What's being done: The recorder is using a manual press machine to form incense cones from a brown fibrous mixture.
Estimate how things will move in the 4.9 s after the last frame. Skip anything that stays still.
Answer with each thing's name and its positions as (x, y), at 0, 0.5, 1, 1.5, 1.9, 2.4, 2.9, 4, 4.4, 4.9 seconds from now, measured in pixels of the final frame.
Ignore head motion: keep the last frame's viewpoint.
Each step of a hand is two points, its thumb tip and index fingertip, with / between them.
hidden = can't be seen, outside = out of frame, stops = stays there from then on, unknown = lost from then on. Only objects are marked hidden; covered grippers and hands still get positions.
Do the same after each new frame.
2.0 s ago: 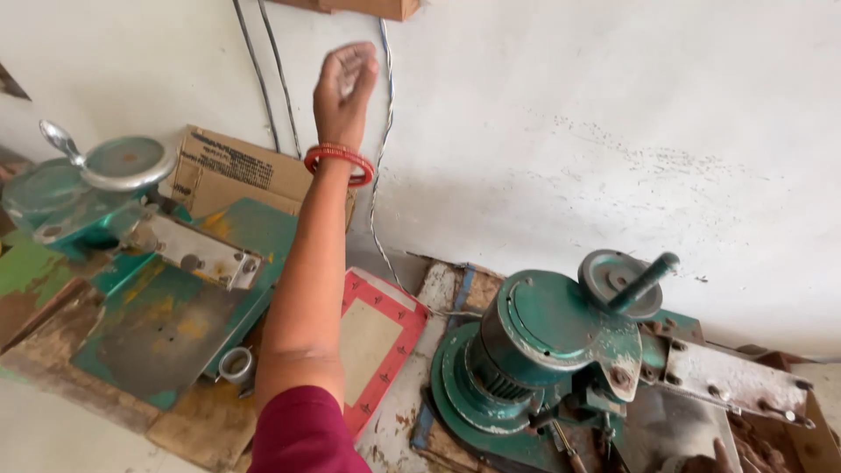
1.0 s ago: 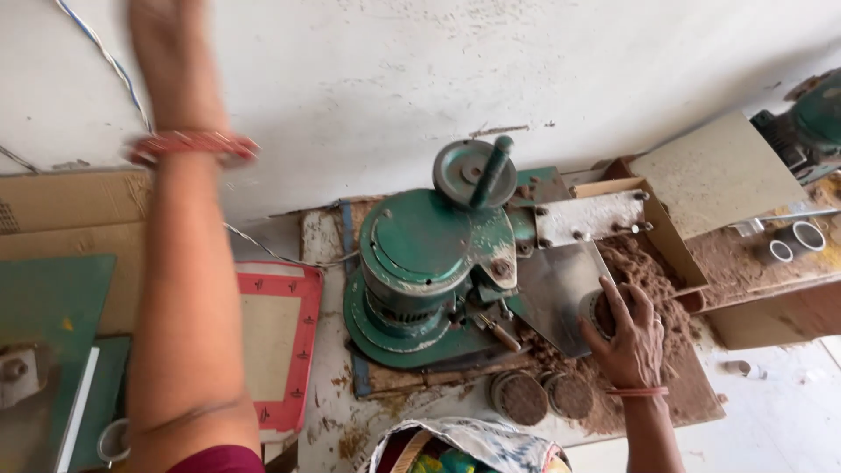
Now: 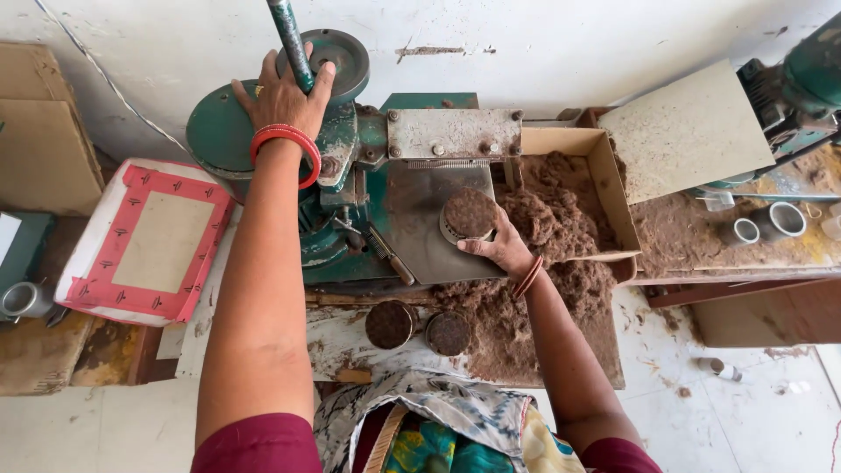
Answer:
round banded bundle of brown fibre: (469, 218) (465, 198) (460, 190) (457, 176) (463, 207) (457, 184) (464, 211) (462, 207) (461, 193) (457, 179)
right hand: (459, 248)/(474, 194) (459, 222)/(470, 177) (456, 207)/(469, 164) (460, 179)/(453, 162) (466, 241)/(479, 181) (454, 194)/(469, 160) (470, 244)/(474, 186) (466, 234)/(475, 183) (455, 216)/(473, 171) (460, 184)/(475, 160)

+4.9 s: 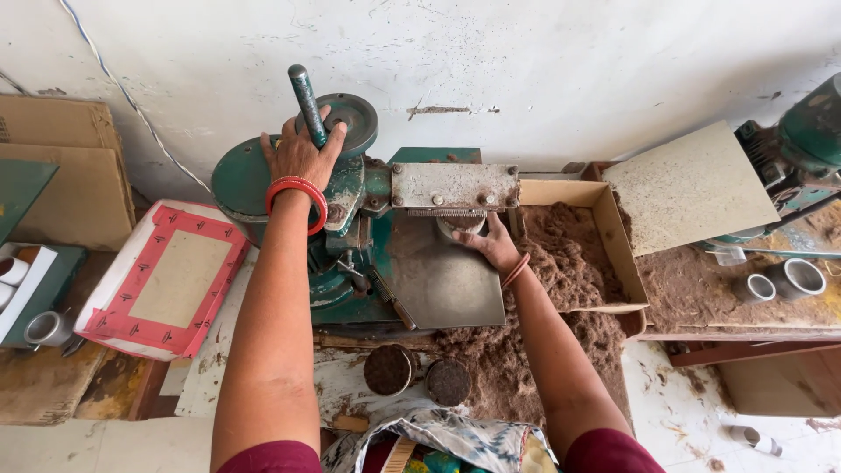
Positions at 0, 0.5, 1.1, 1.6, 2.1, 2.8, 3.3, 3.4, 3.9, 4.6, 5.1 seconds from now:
round banded bundle of brown fibre: (461, 225) (464, 239) (473, 258) (380, 421) (314, 366) stops
round banded bundle of brown fibre: (448, 381) (448, 381) (448, 381) (448, 381) (442, 368) (454, 278) (455, 279) (461, 272) (459, 275) (454, 242) (456, 221)
right hand: (464, 230)/(480, 208) (459, 264)/(479, 220) (471, 284)/(485, 237) (388, 453)/(406, 401) (429, 381)/(451, 358) (441, 295)/(438, 246) (440, 299)/(438, 251) (442, 295)/(439, 245) (443, 301)/(446, 242) (445, 265)/(462, 221) (447, 227)/(452, 208)

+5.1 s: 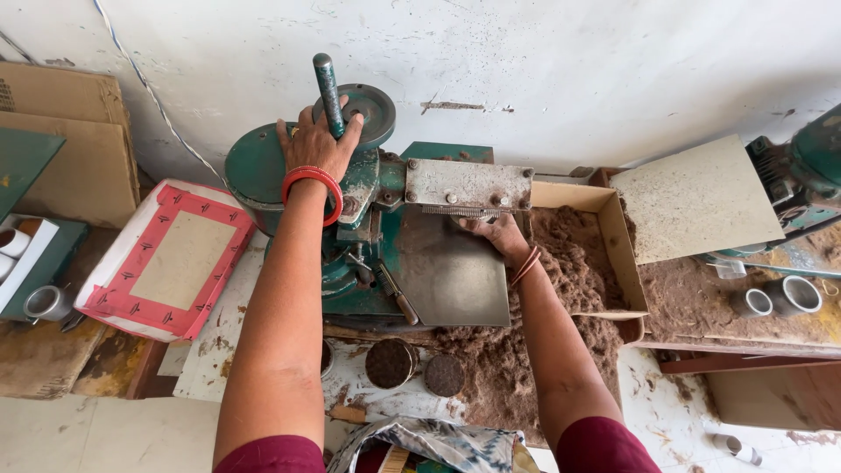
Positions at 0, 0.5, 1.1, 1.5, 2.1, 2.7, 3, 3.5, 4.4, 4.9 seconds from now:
round banded bundle of brown fibre: (476, 219) (476, 250) (476, 217) (476, 249) (479, 219) (475, 241) (472, 223) (478, 255) (478, 231) (454, 420)
left hand: (360, 118)/(342, 97) (362, 116)/(344, 97) (360, 115)/(344, 94) (362, 115)/(344, 95) (364, 116)/(348, 95) (364, 114)/(347, 94) (364, 116)/(346, 96) (366, 116)/(348, 97) (364, 115)/(346, 96) (379, 115)/(361, 97)
right hand: (467, 225)/(470, 206) (475, 281)/(493, 233) (465, 219)/(472, 210) (483, 278)/(494, 232) (468, 221)/(473, 212) (469, 270)/(490, 223) (470, 230)/(487, 205) (477, 282)/(490, 234) (475, 252)/(496, 214) (444, 449)/(456, 406)

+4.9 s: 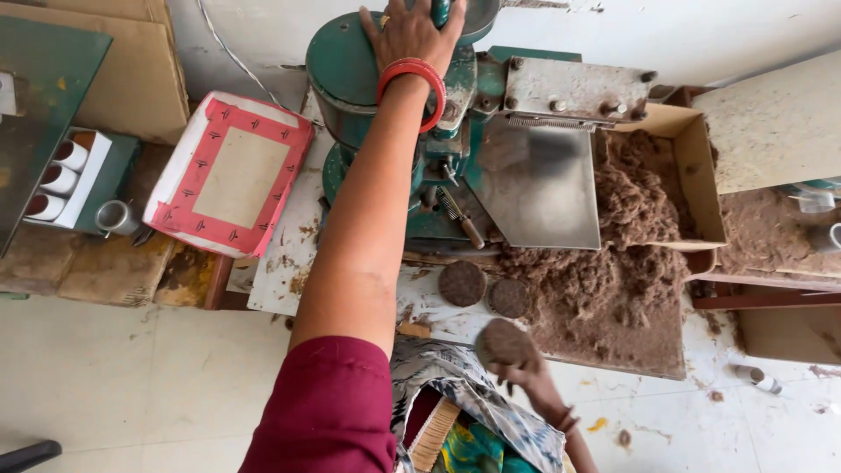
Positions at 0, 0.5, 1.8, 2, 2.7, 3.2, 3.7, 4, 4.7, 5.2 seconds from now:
round banded bundle of brown fibre: (461, 282) (461, 282) (553, 197) (556, 193) (551, 184) (539, 154) (542, 137) (545, 177) (537, 139) (536, 167)
left hand: (457, 1)/outside (454, 4)/(431, 0) outside outside (433, 0)/outside stops
right hand: (498, 370)/(506, 333) (369, 307)/(381, 261) (528, 221)/(538, 164) (532, 215)/(541, 162) (540, 214)/(555, 164) (529, 178)/(555, 132) (549, 140)/(538, 112) (544, 211)/(551, 153) (542, 136)/(533, 122) (542, 203)/(562, 151)

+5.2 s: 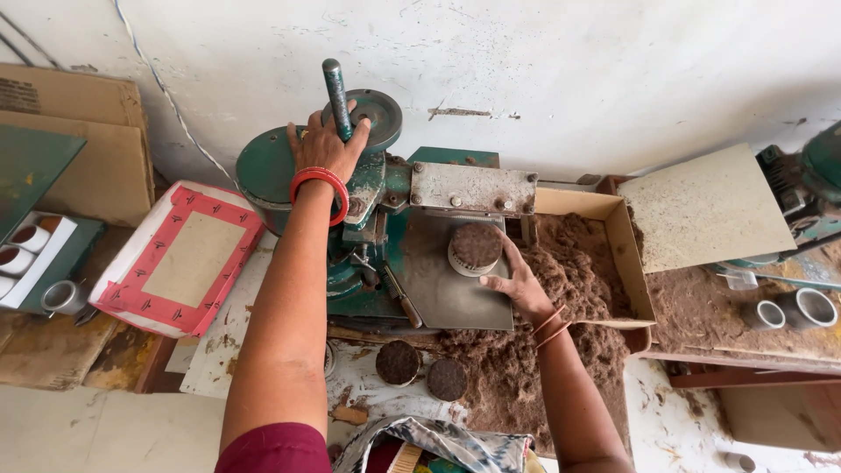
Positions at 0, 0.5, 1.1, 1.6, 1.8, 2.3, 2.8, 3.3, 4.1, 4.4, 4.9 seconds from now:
round banded bundle of brown fibre: (474, 248) (479, 221) (475, 244) (478, 222) (473, 228) (476, 239) (475, 225) (478, 243) (506, 264) (477, 346) hidden
left hand: (365, 120)/(348, 99) (365, 119)/(349, 97) (366, 120)/(351, 98) (365, 119)/(351, 98) (366, 120)/(350, 98) (366, 120)/(351, 100) (368, 121)/(353, 99) (368, 123)/(354, 102) (377, 117)/(356, 100) (390, 114)/(373, 105) (394, 112)/(378, 94)
right hand: (478, 282)/(500, 233) (470, 223)/(482, 219) (475, 280)/(500, 230) (480, 220)/(483, 198) (474, 242)/(495, 214) (468, 263)/(489, 220) (474, 230)/(500, 208) (471, 267)/(488, 228) (497, 285)/(523, 245) (473, 366)/(486, 327) (344, 375)/(353, 321)

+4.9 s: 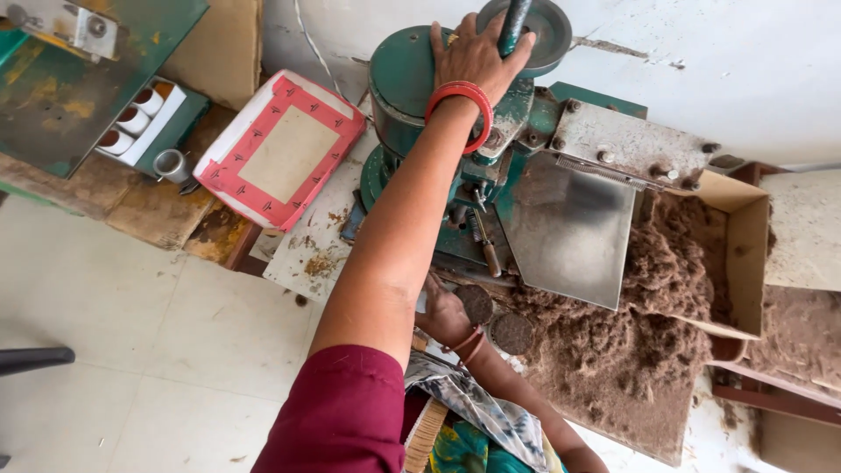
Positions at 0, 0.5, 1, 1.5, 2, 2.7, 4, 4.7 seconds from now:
round banded bundle of brown fibre: (513, 332) (512, 336) (632, 286) (580, 260) (593, 258) (585, 253) (581, 194) (584, 218)
left hand: (526, 37)/(509, 12) (517, 41)/(496, 25) (512, 39)/(493, 20) (509, 42)/(487, 42) (500, 41)/(485, 12) stops
right hand: (396, 312)/(415, 261) (488, 347)/(498, 313) (592, 289)/(635, 245) (539, 274)/(586, 215) (548, 273)/(563, 219) (544, 266)/(558, 216) (568, 196)/(593, 176) (553, 243)/(587, 203)

